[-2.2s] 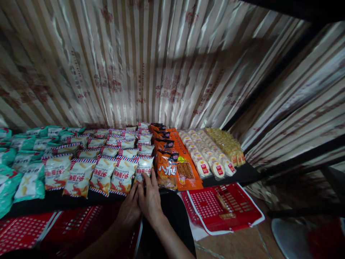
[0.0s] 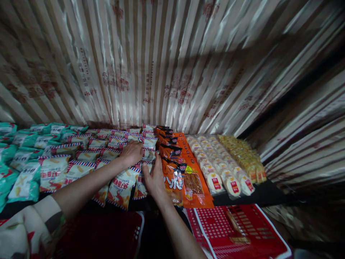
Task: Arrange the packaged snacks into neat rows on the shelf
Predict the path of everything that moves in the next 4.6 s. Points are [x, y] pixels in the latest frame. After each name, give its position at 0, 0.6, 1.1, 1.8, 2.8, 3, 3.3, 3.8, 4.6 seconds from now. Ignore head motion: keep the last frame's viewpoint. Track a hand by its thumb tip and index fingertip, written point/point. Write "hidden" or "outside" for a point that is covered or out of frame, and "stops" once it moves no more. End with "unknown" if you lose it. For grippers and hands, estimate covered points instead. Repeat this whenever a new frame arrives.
left hand: [141, 149]/[143, 150] [141, 148]/[143, 150] [139, 148]/[142, 149] [139, 147]/[141, 149] [139, 141]/[146, 140] [140, 141]/[147, 140] [139, 140]/[144, 142] [138, 134]/[143, 136] [142, 132]/[144, 133]
right hand: [145, 163]/[155, 152] [145, 162]/[156, 150] [146, 158]/[156, 148] [148, 150]/[157, 144] [145, 147]/[146, 137] [145, 147]/[146, 138] [143, 146]/[143, 139] [152, 132]/[149, 133] unknown

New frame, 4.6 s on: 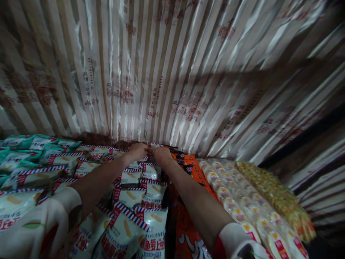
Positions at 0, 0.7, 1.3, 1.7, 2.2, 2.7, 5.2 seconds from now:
left hand: [146, 153]/[148, 154] [148, 145]/[150, 144] [150, 147]/[152, 145] [147, 148]/[150, 145] [149, 145]/[151, 143] [169, 158]/[170, 154] outside

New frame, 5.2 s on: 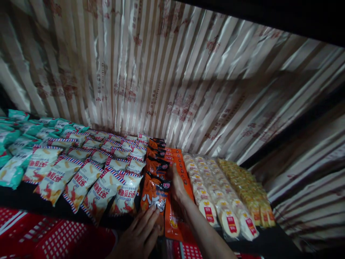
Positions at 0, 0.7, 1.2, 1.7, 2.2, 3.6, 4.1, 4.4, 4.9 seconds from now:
white shrimp snack bag with striped edges: [127, 194] [127, 194] [127, 194] [127, 194] [127, 194] [128, 186] stops
white shrimp snack bag with striped edges: [103, 193] [103, 193] [103, 193] [103, 193] [103, 193] [107, 186] [111, 185] stops
orange and black octopus snack bag: [155, 200] [153, 201] [152, 201] [152, 199] [152, 192] [150, 196] stops
left hand: [155, 237]/[159, 227] [146, 248]/[155, 229] outside/[151, 241] outside/[150, 240] [130, 247]/[137, 230] [90, 218]/[104, 202] [96, 213]/[105, 206] [100, 209]/[106, 204] [102, 207]/[107, 202]

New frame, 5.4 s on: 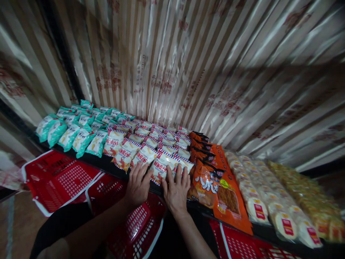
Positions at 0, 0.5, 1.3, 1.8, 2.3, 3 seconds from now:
white shrimp snack bag with striped edges: [181, 169] [183, 167] [184, 167] [183, 165] [180, 162] [184, 169]
left hand: [147, 178]/[153, 168] [147, 167]/[144, 153] [147, 167]/[145, 154] [145, 166]/[144, 154] [145, 166]/[143, 152] [143, 168]/[144, 157]
right hand: [165, 179]/[168, 166] [162, 176]/[169, 164] [163, 173]/[170, 161] [164, 174]/[173, 161] [163, 173]/[173, 161] [167, 176]/[175, 164]

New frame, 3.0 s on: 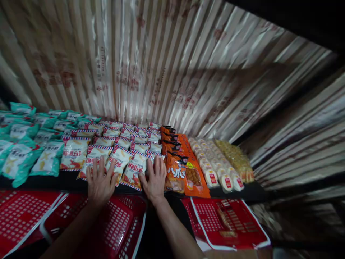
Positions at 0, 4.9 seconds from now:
left hand: [114, 173]/[114, 160] outside

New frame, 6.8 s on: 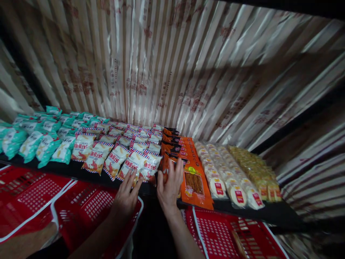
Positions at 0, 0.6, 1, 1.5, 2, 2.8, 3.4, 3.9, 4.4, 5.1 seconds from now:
orange and black octopus snack bag: [171, 169] [170, 174] [170, 172] [170, 171] [166, 170] [169, 173] [170, 174] [170, 170] [172, 174] [174, 180]
flat orange spicy strip packet: [195, 184] [195, 184] [195, 184] [195, 184] [195, 184] [197, 186] [190, 187] [195, 184] [201, 190] [201, 192]
left hand: [134, 190]/[141, 177] [135, 187]/[139, 181] [136, 187]/[141, 180] [162, 190]/[168, 182] [166, 182]/[171, 171] [168, 183]/[173, 170] [169, 185]/[175, 173] [175, 197]/[184, 186] [177, 200]/[182, 186] [211, 202]/[210, 191]
right hand: [161, 173]/[170, 160] [170, 183]/[183, 169] [169, 179]/[181, 167] [169, 180]/[180, 168] [172, 181]/[175, 168] [186, 167]/[187, 158] [183, 178]/[183, 168] [193, 193]/[186, 179] [194, 207]/[184, 193] [240, 216]/[227, 211]

